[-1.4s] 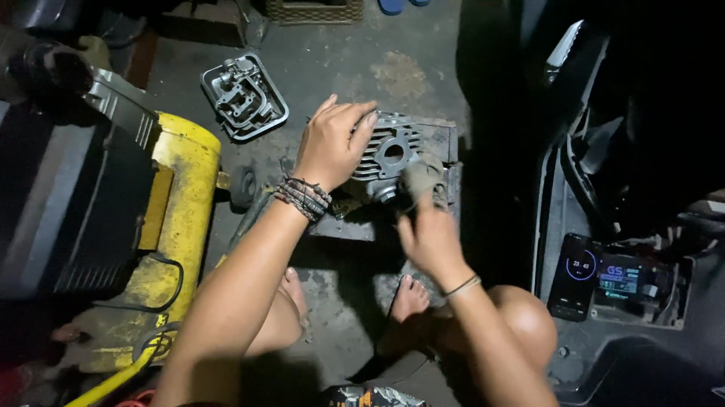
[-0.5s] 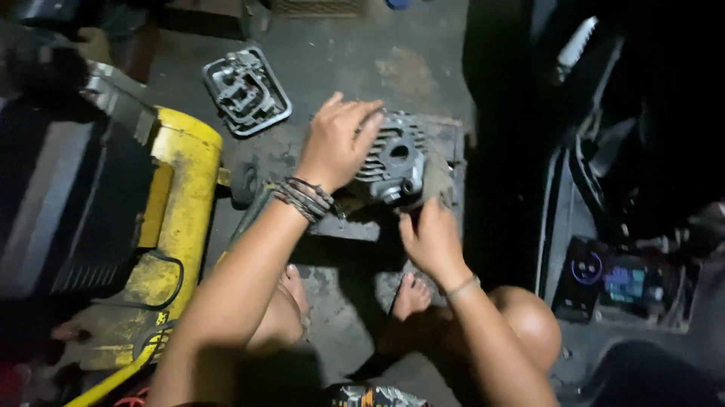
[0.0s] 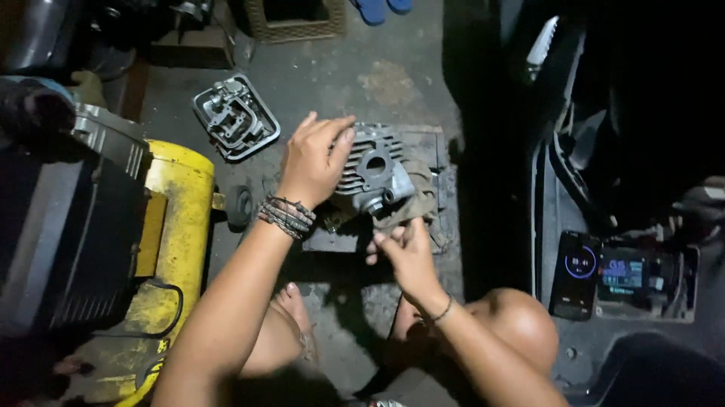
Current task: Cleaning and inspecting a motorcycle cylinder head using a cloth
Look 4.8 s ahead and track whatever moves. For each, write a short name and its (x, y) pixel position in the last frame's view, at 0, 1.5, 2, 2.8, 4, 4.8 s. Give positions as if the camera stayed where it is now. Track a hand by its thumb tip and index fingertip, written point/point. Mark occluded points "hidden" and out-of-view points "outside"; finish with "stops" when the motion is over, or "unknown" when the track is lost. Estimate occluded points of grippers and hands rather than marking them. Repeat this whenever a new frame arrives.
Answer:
dirty grey-brown cloth: (417, 201) (406, 199) (402, 214) (398, 214) (404, 210) (403, 207)
right hand: (381, 240)/(394, 221) (403, 225)/(411, 238) (354, 270)/(383, 247) (351, 272)/(379, 236) (343, 263)/(365, 226) (352, 245)/(373, 238)

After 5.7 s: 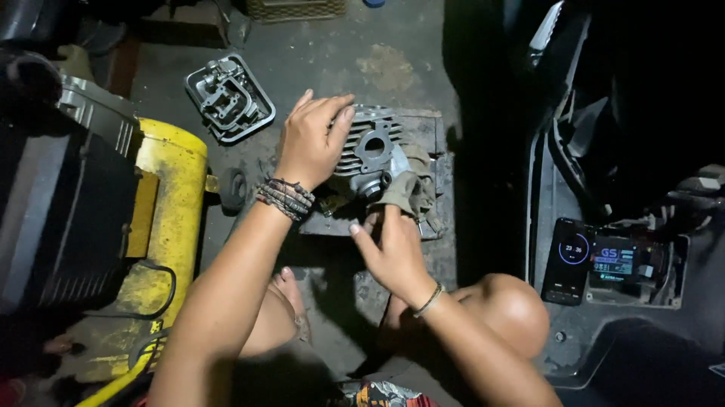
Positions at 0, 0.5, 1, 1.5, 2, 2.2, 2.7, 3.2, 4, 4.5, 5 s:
dirty grey-brown cloth: (408, 190) (415, 186) (414, 179) (408, 190) (413, 189) (399, 199) (409, 187) (407, 184) (391, 194) (380, 180) (380, 172)
right hand: (349, 230)/(372, 223) (359, 220)/(385, 215) (370, 221)/(397, 213) (348, 239)/(379, 224) (358, 226)/(386, 220) (343, 247)/(360, 239) (431, 199)/(420, 222) (414, 202)/(406, 219) (356, 237)/(376, 229) (355, 219)/(379, 189) (352, 215)/(372, 174)

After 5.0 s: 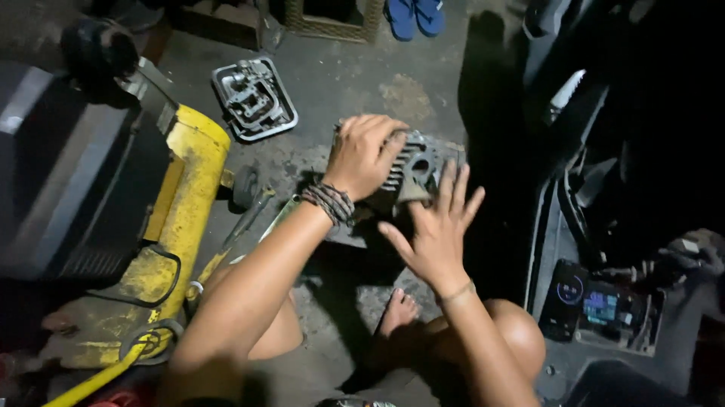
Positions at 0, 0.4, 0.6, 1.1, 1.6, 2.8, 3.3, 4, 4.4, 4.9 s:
right hand: (380, 228)/(404, 191) (384, 216)/(405, 177) (383, 225)/(403, 194) (383, 216)/(404, 183) (386, 223)/(406, 198) (385, 227)/(403, 194) (383, 214)/(403, 193) (384, 215)/(404, 202) (377, 221)/(402, 193) (381, 211)/(408, 189)

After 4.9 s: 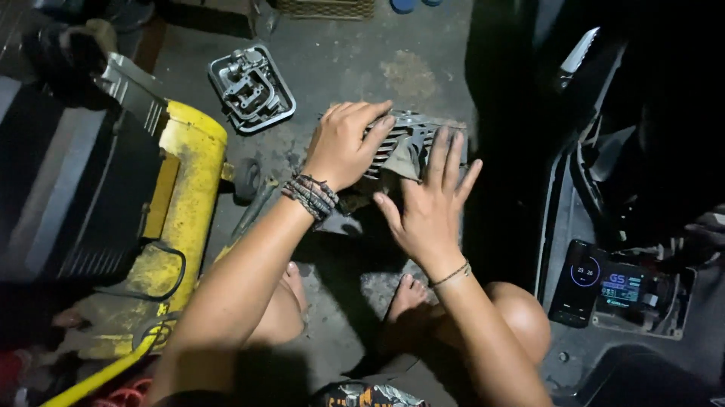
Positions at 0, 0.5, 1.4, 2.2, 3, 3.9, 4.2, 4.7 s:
dirty grey-brown cloth: (403, 161) (397, 171) (398, 183) (396, 165) (404, 151) (399, 161) (407, 156) (413, 144)
right hand: (374, 196)/(402, 171) (377, 209)/(393, 163) (367, 220)/(394, 184) (364, 206)/(392, 179) (373, 194)/(399, 154) (364, 207)/(395, 187) (372, 198)/(406, 182) (374, 182)/(410, 165)

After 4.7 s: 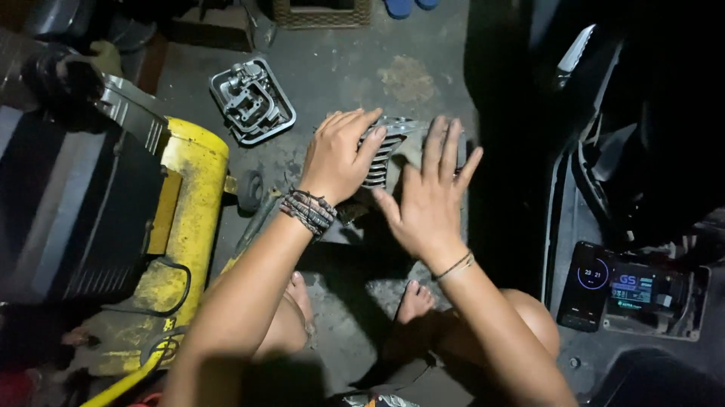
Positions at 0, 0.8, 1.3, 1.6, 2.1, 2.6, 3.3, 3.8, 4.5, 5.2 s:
dirty grey-brown cloth: (410, 153) (407, 145) (408, 162) (404, 158) (412, 150) (407, 147) (412, 145) (408, 165) (402, 180) (396, 179)
right hand: (372, 192)/(408, 174) (370, 188)/(405, 168) (378, 197)/(412, 183) (375, 199)/(410, 185) (375, 184)/(415, 173) (368, 188)/(407, 173) (376, 185)/(411, 171) (375, 203)/(412, 186) (366, 219)/(404, 202) (357, 218)/(391, 203)

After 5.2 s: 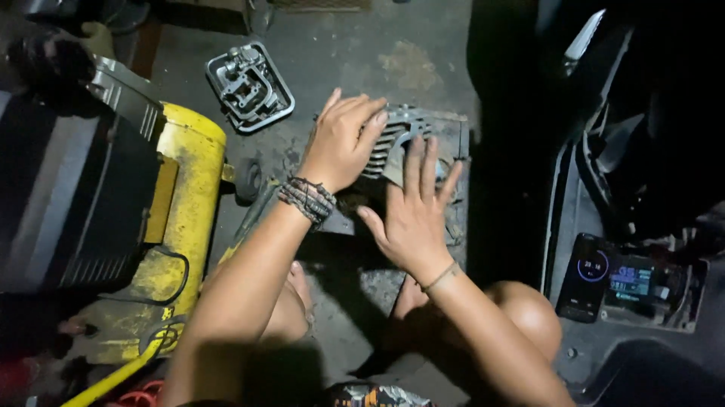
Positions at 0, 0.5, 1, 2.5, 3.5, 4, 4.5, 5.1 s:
dirty grey-brown cloth: (398, 167) (397, 184) (411, 169) (420, 141) (416, 138) (408, 148) (414, 149) (415, 140)
right hand: (358, 207)/(392, 192) (359, 222)/(394, 204) (377, 201)/(414, 188) (381, 180)/(414, 166) (380, 178)/(413, 163) (373, 189)/(405, 172) (382, 189)/(412, 169) (379, 181)/(415, 164)

